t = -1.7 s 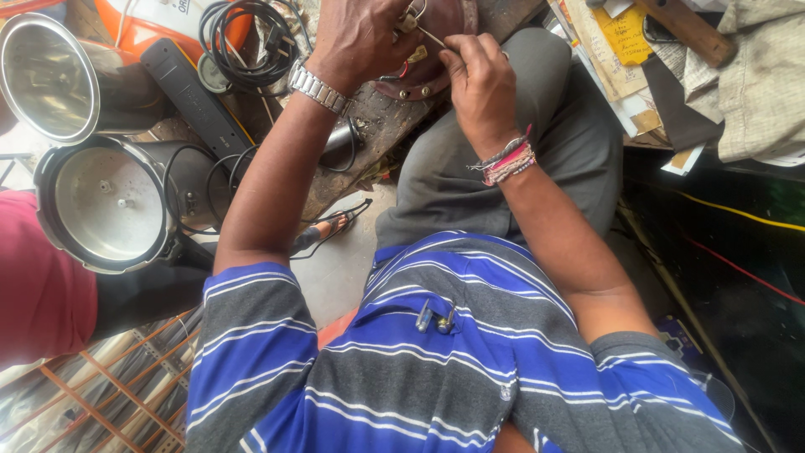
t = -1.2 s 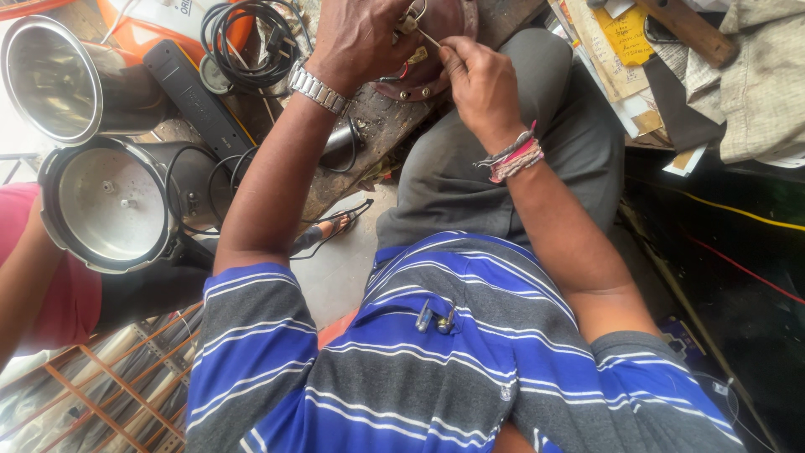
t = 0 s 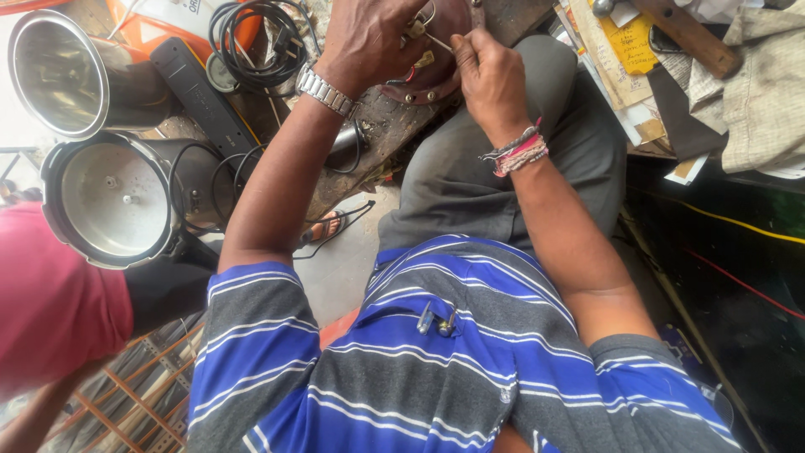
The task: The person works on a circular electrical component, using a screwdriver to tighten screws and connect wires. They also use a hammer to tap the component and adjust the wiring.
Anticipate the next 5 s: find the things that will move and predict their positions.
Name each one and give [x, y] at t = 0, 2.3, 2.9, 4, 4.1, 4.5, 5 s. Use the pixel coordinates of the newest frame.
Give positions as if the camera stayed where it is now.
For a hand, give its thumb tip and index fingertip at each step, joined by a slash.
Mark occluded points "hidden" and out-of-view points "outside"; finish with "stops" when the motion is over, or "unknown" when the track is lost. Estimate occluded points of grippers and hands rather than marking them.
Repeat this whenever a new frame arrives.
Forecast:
green-handled screwdriver: [448, 48] [442, 50] outside hidden hidden hidden hidden
round maroon fan motor with wires: [425, 44] hidden [420, 38] [411, 36] [412, 36] [423, 38] [420, 36]
right hand: [446, 42]/[458, 53] [434, 49]/[440, 43] [468, 2]/outside [447, 86]/[447, 80] [448, 83]/[450, 80] [450, 74]/[456, 66] [439, 82]/[447, 75]

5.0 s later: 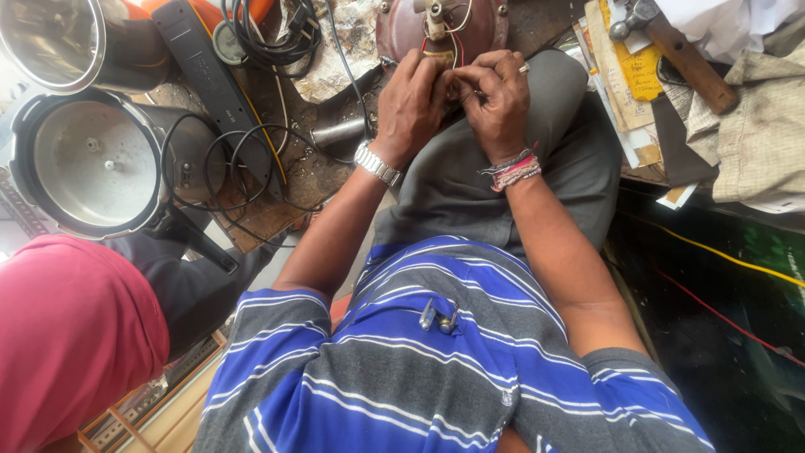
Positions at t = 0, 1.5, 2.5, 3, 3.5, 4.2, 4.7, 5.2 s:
left hand: [450, 73]/[442, 67] [443, 84]/[443, 67] [443, 80]/[440, 61] [447, 62]/[439, 79] [448, 78]/[454, 66] [453, 78]/[450, 62] [456, 62]/[453, 54] [458, 68]/[464, 58]
right hand: [451, 78]/[461, 72] [454, 77]/[461, 70] [456, 77]/[462, 70] [455, 76]/[463, 70] [458, 72]/[466, 67] [458, 69]/[468, 66] [462, 68]/[468, 63] [466, 65]/[472, 61]

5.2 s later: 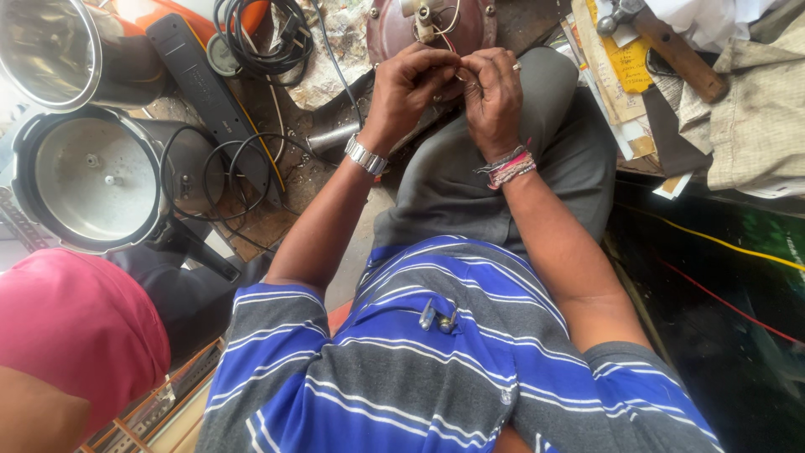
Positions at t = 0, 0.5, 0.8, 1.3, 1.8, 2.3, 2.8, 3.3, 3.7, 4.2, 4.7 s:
green-handled screwdriver: hidden hidden hidden hidden hidden hidden hidden hidden [529, 37] [491, 67] [485, 46]
round maroon fan motor with wires: [431, 28] [433, 28] [434, 24] [438, 43] [445, 37] [442, 43] [441, 42] [442, 42] [445, 40] stops
left hand: [450, 70]/[455, 60] [449, 75]/[449, 65] [440, 66]/[439, 59] [427, 44]/outside [433, 43]/outside [437, 39]/[444, 26] [424, 46]/outside [424, 45]/outside [432, 45]/outside [454, 28]/outside [451, 23]/outside
right hand: [458, 66]/[464, 62] [454, 73]/[461, 70] [446, 71]/[456, 63] [458, 31]/[461, 19] [459, 29]/[466, 20] [457, 36]/[462, 27] [460, 34]/[459, 21] [458, 33]/[457, 22] [509, 39]/outside [493, 82]/[505, 56] [490, 45]/[489, 48]

